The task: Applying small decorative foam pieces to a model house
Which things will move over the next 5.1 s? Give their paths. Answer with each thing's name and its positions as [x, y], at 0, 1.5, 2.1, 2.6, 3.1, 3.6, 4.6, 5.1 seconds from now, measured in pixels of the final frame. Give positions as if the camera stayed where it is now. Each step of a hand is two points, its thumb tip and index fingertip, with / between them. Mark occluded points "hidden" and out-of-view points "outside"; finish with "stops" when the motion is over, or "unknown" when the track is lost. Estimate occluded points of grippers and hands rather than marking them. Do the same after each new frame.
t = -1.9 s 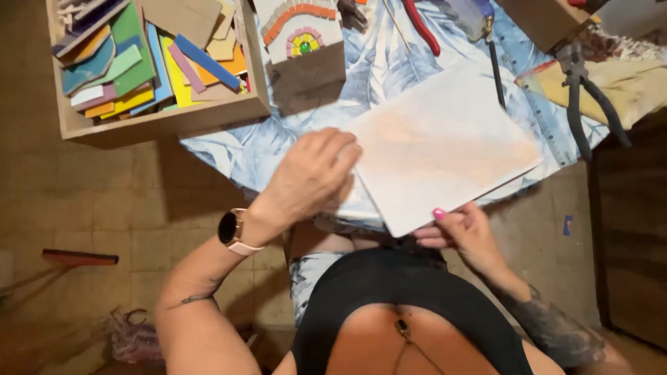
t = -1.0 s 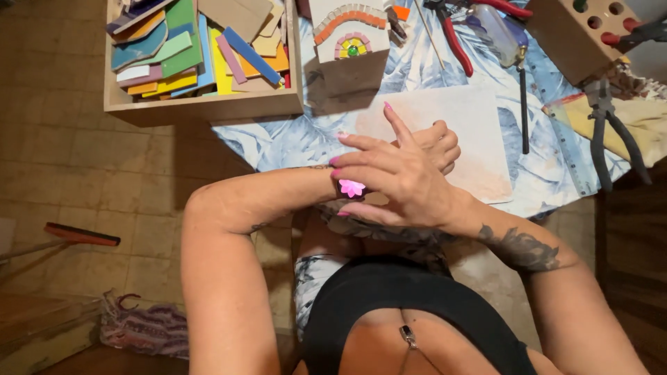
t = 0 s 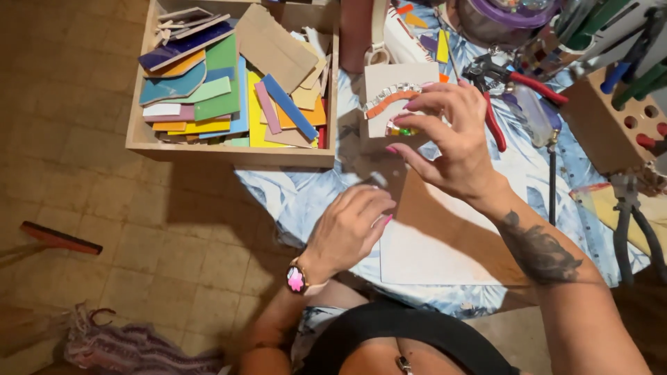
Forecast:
small pink mosaic piece: [390, 131] [423, 244] [432, 252] [442, 249] [454, 243] [460, 242] hidden hidden
left hand: [386, 216]/[392, 202] [427, 261]/[428, 237] [436, 263]/[443, 250] [444, 261]/[452, 248] [457, 255]/[463, 243] [457, 257]/[465, 240] [411, 326]/[426, 288] [438, 291]/[442, 257]
right hand: [388, 146]/[401, 122] [429, 239]/[428, 235] [441, 250]/[446, 241] [457, 248]/[447, 241] [456, 239]/[449, 257] [465, 239]/[458, 255] [389, 222]/[397, 221] [465, 265]/[461, 275]

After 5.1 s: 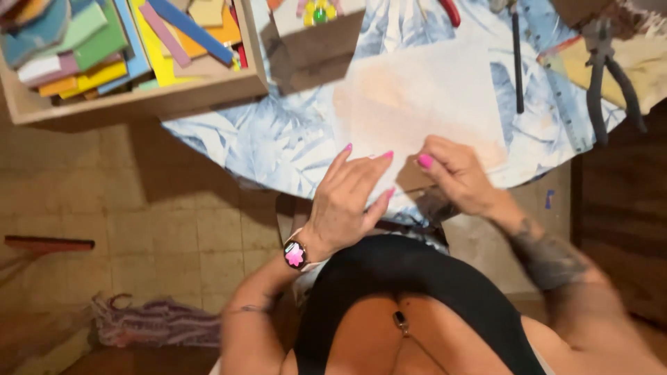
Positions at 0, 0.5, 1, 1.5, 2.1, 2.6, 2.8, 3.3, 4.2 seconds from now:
small pink mosaic piece: hidden [397, 135] [402, 143] [403, 143] [401, 147] hidden hidden hidden [404, 151]
left hand: [395, 193]/[392, 157] [389, 146]/[399, 127] [396, 152]/[401, 143] [400, 152]/[400, 141] [398, 153]/[398, 142] [397, 207]/[389, 178] [386, 221]/[380, 181] [382, 232]/[381, 180] [395, 165]/[402, 134]
right hand: [423, 161]/[423, 173] [403, 129]/[398, 150] [409, 129]/[405, 147] [410, 129]/[402, 147] [404, 139]/[400, 160] [405, 162]/[417, 162] [402, 169]/[409, 165] [421, 174]/[425, 170] [410, 145]/[406, 163]

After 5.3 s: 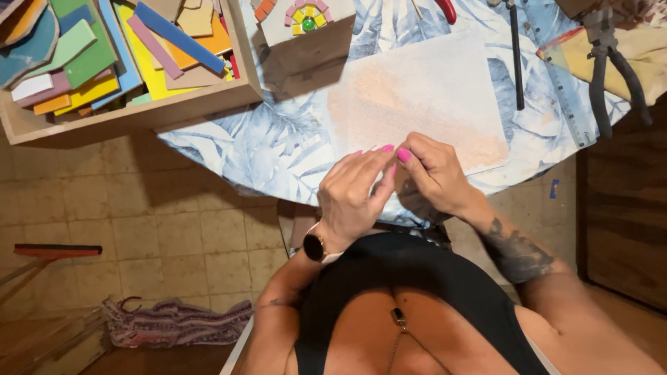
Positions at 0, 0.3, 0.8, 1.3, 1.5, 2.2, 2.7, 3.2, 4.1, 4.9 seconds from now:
left hand: [393, 168]/[395, 152] [389, 211]/[384, 181] [389, 218]/[383, 182] [391, 159]/[399, 139] [389, 156]/[398, 138] [388, 174]/[390, 149] [384, 219]/[383, 188] [383, 171]/[387, 142] [384, 157]/[389, 136] [385, 160]/[389, 139]
right hand: [400, 151]/[401, 166] [401, 172]/[411, 168] [416, 182]/[423, 177] [401, 141]/[398, 161] [404, 142]/[399, 159] [400, 155]/[398, 162] [346, 141]/[354, 136] [401, 156]/[394, 168] [399, 144]/[386, 156] [396, 148]/[388, 159]

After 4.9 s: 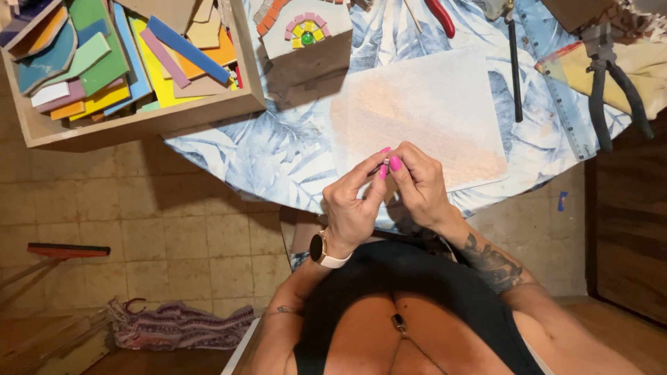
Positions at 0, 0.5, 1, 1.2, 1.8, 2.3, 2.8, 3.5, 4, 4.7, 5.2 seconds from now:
small pink mosaic piece: [387, 161] [382, 168] [383, 172] [383, 173] hidden hidden hidden [398, 173] stops
left hand: [382, 170]/[386, 151] [382, 172]/[386, 149] [383, 179]/[391, 155] [383, 182]/[388, 156] [379, 217]/[374, 192] [379, 221]/[375, 192] [386, 211]/[379, 181] [391, 182]/[400, 164] [391, 181]/[398, 162] [389, 183]/[388, 160] [388, 179]/[395, 163]
right hand: [393, 159]/[385, 170] [389, 165]/[378, 180] [386, 166]/[381, 183] [387, 167]/[384, 185] [337, 140]/[346, 136] [375, 161]/[384, 156] [416, 193]/[423, 189] [406, 168]/[395, 183] [408, 171]/[396, 186] stops

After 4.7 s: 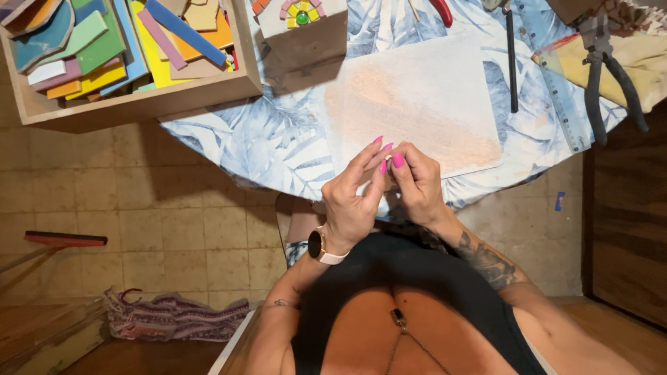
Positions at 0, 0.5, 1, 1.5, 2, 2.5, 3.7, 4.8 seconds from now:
small pink mosaic piece: [389, 158] [389, 157] [381, 148] [364, 117] [325, 52] [277, 26] [279, 22] [291, 28]
small pink mosaic piece: [283, 14] [283, 14] [283, 14] [283, 14] [283, 14] hidden hidden [361, 121]
left hand: [382, 166]/[381, 142] [382, 162]/[388, 145] [375, 150]/[381, 132] [348, 118]/[357, 102] [275, 94]/[267, 67] [246, 80]/[243, 57] [255, 92]/[257, 72] [359, 129]/[357, 110]
right hand: [395, 156]/[387, 171] [399, 154]/[390, 174] [396, 149]/[384, 160] [364, 113]/[365, 100] [310, 47]/[311, 25] [256, 18]/[258, 11] [270, 12]/[255, 10] [365, 122]/[372, 115]

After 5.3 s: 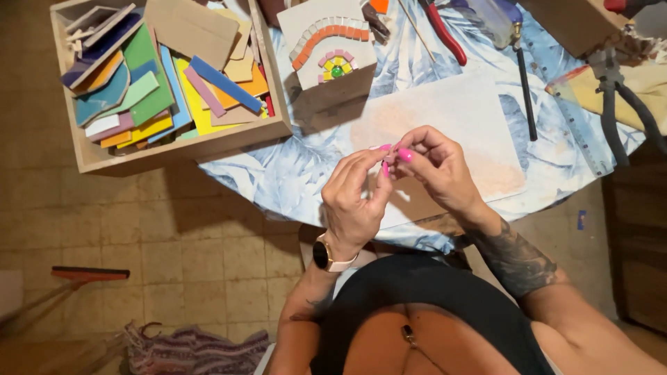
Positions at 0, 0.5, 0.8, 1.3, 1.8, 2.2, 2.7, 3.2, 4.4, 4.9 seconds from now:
small pink mosaic piece: [389, 158] [390, 165] [395, 170] hidden hidden hidden hidden [416, 188] [420, 192] hidden
left hand: [385, 168]/[386, 153] [388, 174]/[389, 159] [395, 181]/[392, 164] [415, 251]/[399, 210] [416, 257]/[402, 210] [412, 256]/[402, 208] [417, 247]/[402, 202] [414, 197]/[424, 177] [420, 200]/[426, 183] [420, 200]/[427, 188]
right hand: [400, 151]/[397, 144] [390, 163]/[389, 183] [396, 167]/[398, 188] [392, 177]/[399, 174] [375, 156]/[382, 155] [407, 184]/[419, 182] [450, 214]/[458, 212] [423, 183]/[419, 199] [427, 187]/[421, 199] [424, 191]/[419, 206]

